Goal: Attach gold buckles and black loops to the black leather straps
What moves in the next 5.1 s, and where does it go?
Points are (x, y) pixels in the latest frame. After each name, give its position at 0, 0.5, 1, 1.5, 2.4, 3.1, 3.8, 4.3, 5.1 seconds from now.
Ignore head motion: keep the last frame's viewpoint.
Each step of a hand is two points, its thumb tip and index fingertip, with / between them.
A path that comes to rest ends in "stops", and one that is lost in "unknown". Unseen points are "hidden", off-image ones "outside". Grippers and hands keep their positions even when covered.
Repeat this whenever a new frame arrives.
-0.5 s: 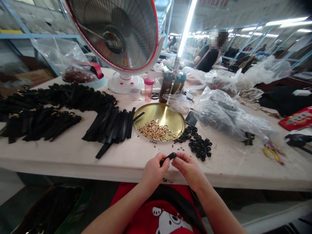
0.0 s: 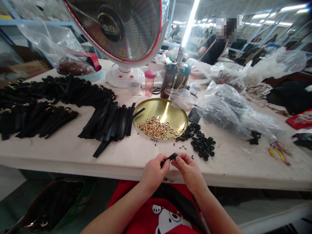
black leather strap: (170, 159) (173, 159) (174, 161) (172, 169) (165, 178) (168, 183) (163, 187) (160, 193) (165, 201)
small black loop: (175, 156) (177, 158) (177, 160) (177, 169) hidden hidden hidden hidden hidden
left hand: (168, 161)/(169, 164) (173, 159)/(174, 164) (175, 162)/(176, 164) (169, 169)/(166, 169) (168, 180)/(170, 178) (166, 187)/(165, 185) (164, 195)/(165, 187) (163, 200)/(166, 194) (167, 204)/(166, 200)
right hand: (177, 157)/(178, 157) (180, 157)/(178, 154) (179, 159)/(178, 158) (185, 167)/(176, 165) (171, 176)/(172, 174) (170, 187)/(167, 182) (171, 184)/(172, 186) (167, 190)/(170, 195) (168, 201)/(169, 200)

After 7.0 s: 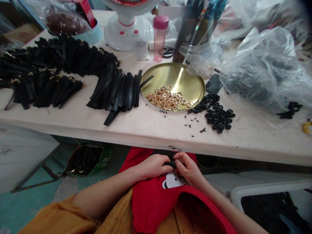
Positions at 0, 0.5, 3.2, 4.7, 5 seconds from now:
black leather strap: (170, 164) (170, 168) (157, 118) stops
black leather strap: hidden hidden hidden (163, 113) (161, 146)
left hand: (172, 170)/(170, 171) (169, 168)/(165, 175) (138, 95)/(134, 93) (161, 117)/(159, 118) (171, 143)/(172, 146)
right hand: (175, 161)/(175, 160) (174, 168)/(173, 170) (177, 147)/(173, 145) (178, 119)/(177, 114) (184, 128)/(185, 136)

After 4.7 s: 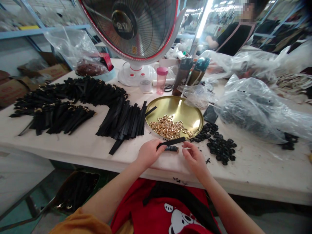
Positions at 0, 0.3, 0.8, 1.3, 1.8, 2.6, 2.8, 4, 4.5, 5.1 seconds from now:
black leather strap: (168, 143) (168, 180) (175, 195) (179, 174) (179, 175) (183, 171) (181, 174) (173, 151) (174, 162) (184, 179)
small black loop: hidden hidden hidden (233, 158) (221, 155) (192, 162) (189, 165) (175, 149) hidden hidden
gold buckle: hidden hidden hidden hidden hidden hidden hidden (183, 131) (184, 150) (181, 177)
left hand: (166, 147)/(164, 147) (178, 178)/(180, 182) (190, 185)/(194, 188) (190, 171)/(188, 177) (191, 173)/(189, 179) (186, 174)/(186, 180) (186, 171)/(186, 180) (176, 153)/(175, 158) (175, 161)/(176, 168) (183, 179)/(181, 184)
right hand: (183, 150)/(182, 144) (190, 161)/(192, 170) (201, 166)/(203, 183) (231, 159)/(229, 160) (221, 154)/(222, 155) (197, 164)/(192, 157) (194, 167)/(190, 159) (184, 130)/(186, 130) (189, 152)/(182, 149) (181, 185)/(175, 170)

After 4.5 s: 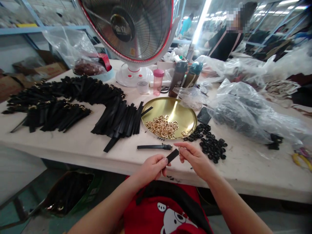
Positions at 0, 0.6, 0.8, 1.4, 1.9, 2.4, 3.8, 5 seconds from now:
black leather strap: (167, 160) (175, 176) (176, 174) (175, 174) (177, 175) (178, 174) (178, 175) (179, 179)
gold buckle: (176, 148) (172, 173) (174, 173) (173, 172) (177, 176) (176, 174) (175, 177) (176, 180)
left hand: (167, 159)/(169, 166) (174, 176)/(172, 181) (176, 175)/(172, 181) (174, 176)/(171, 181) (175, 177)/(172, 181) (179, 180)/(175, 182) (175, 178)/(172, 183) (180, 184)/(174, 187)
right hand: (180, 149)/(174, 147) (172, 181)/(167, 168) (175, 178)/(170, 165) (177, 174)/(174, 172) (180, 171)/(181, 177) (179, 174)/(179, 180) (179, 176)/(178, 181) (180, 178)/(182, 181)

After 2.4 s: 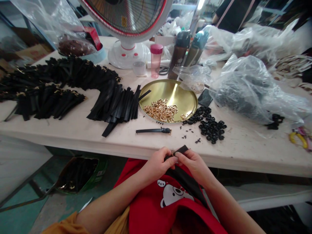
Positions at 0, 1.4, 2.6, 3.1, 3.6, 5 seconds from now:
black leather strap: (175, 153) (175, 154) (176, 158) (175, 152) (175, 147) (170, 142)
gold buckle: (173, 153) (172, 156) (173, 159) (172, 153) (175, 145) hidden
left hand: (176, 159)/(172, 160) (172, 157)/(170, 161) (177, 162)/(171, 165) (176, 157)/(169, 161) (177, 147)/(172, 149) (170, 143)/(170, 149)
right hand: (176, 153)/(176, 158) (176, 155)/(176, 160) (177, 157)/(179, 159) (175, 152)/(177, 155) (180, 150)/(174, 147) (183, 141)/(180, 136)

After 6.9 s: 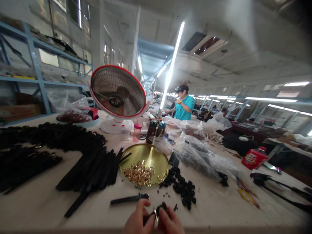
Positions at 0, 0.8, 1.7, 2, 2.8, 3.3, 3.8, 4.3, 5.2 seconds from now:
black leather strap: (150, 216) (157, 220) outside outside outside outside (152, 227) (133, 202) (145, 200)
gold buckle: (156, 213) (160, 223) hidden hidden hidden hidden hidden (151, 197) (155, 199)
left hand: (152, 214)/(151, 206) (159, 226)/outside outside outside outside outside (153, 230)/outside (123, 168)/(119, 168) (138, 187)/(140, 187)
right hand: (160, 207)/(159, 211) (162, 222)/(158, 218) outside outside outside outside (157, 225)/(153, 224) (151, 205)/(151, 198) (181, 188)/(180, 187)

